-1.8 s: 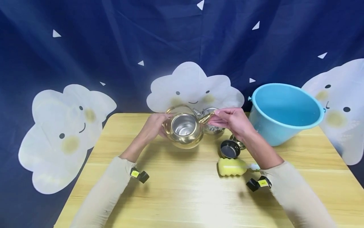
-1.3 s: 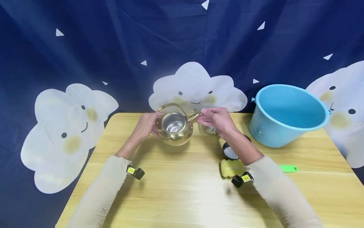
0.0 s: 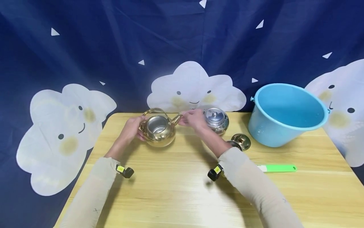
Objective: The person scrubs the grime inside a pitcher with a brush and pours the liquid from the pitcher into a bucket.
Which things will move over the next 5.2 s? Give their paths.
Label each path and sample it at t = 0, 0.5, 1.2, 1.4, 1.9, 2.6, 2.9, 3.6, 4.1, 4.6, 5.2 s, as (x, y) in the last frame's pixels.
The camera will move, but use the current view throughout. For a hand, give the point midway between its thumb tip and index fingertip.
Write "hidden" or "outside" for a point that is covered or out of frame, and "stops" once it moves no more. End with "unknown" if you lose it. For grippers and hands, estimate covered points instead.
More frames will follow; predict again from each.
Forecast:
left hand: (145, 118) (144, 119) (143, 120) (144, 120) (143, 119) (142, 115) (144, 111) (156, 102) (173, 100) (184, 102) (193, 109)
right hand: (181, 114) (180, 116) (179, 116) (179, 117) (180, 122) (186, 126) (189, 125) (204, 118) (211, 114) (214, 113) (214, 113)

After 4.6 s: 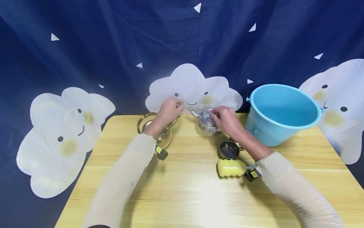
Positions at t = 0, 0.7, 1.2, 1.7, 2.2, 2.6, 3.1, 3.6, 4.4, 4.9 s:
silver teapot: (209, 124) (209, 124) (209, 123) (210, 125) (211, 128) (211, 132) (208, 138) (203, 146) (196, 157) (192, 161)
silver teapot lid: (209, 117) (209, 117) (209, 116) (210, 119) (211, 122) (212, 126) (208, 131) (204, 139) (196, 150) (193, 154)
left hand: (182, 104) (191, 110) (193, 114) (193, 119) (193, 123) (191, 126) (187, 132) (182, 140) (174, 150) (171, 154)
right hand: (211, 113) (211, 114) (210, 114) (211, 116) (212, 119) (211, 123) (208, 128) (203, 137) (197, 147) (193, 152)

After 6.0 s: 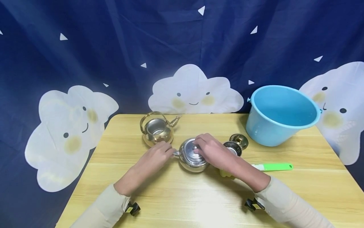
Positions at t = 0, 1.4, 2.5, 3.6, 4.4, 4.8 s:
silver teapot lid: (194, 149) (194, 149) (196, 145) (208, 132) (214, 132) (215, 134)
right hand: (193, 148) (194, 149) (197, 144) (209, 132) (215, 131) (216, 132)

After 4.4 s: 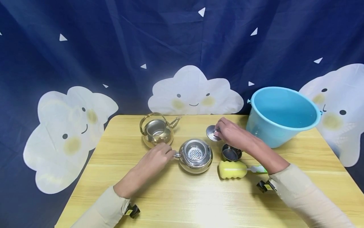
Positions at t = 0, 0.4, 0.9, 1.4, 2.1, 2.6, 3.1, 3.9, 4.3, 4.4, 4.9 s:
silver teapot lid: (214, 133) (215, 135) (216, 137) (215, 140) (216, 141) (216, 142) (216, 143) (217, 143) (216, 143) (216, 143) hidden
right hand: (215, 132) (216, 133) (216, 136) (216, 138) (217, 140) (217, 141) (218, 142) (217, 142) (213, 136) (211, 136) (202, 139)

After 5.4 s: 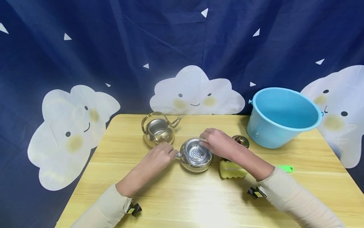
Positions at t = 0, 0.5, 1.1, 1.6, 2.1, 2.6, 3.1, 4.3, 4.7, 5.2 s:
silver tea strainer: (196, 151) (196, 151) (196, 151) (197, 151) (196, 151) (196, 149) (196, 147) (199, 141) (200, 140) (200, 137)
right hand: (200, 142) (198, 144) (198, 145) (201, 143) (200, 142) (199, 141) (201, 140) (203, 133) (204, 132) (204, 128)

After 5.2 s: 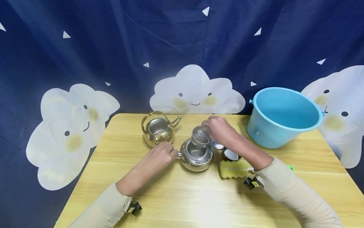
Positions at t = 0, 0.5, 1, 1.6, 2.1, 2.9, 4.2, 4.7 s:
silver tea strainer: (201, 137) (204, 132) (210, 128) (216, 126) (220, 124) (223, 127) (226, 128) (226, 129)
right hand: (205, 128) (207, 123) (214, 121) (219, 119) (225, 118) (227, 120) (231, 121) (232, 122)

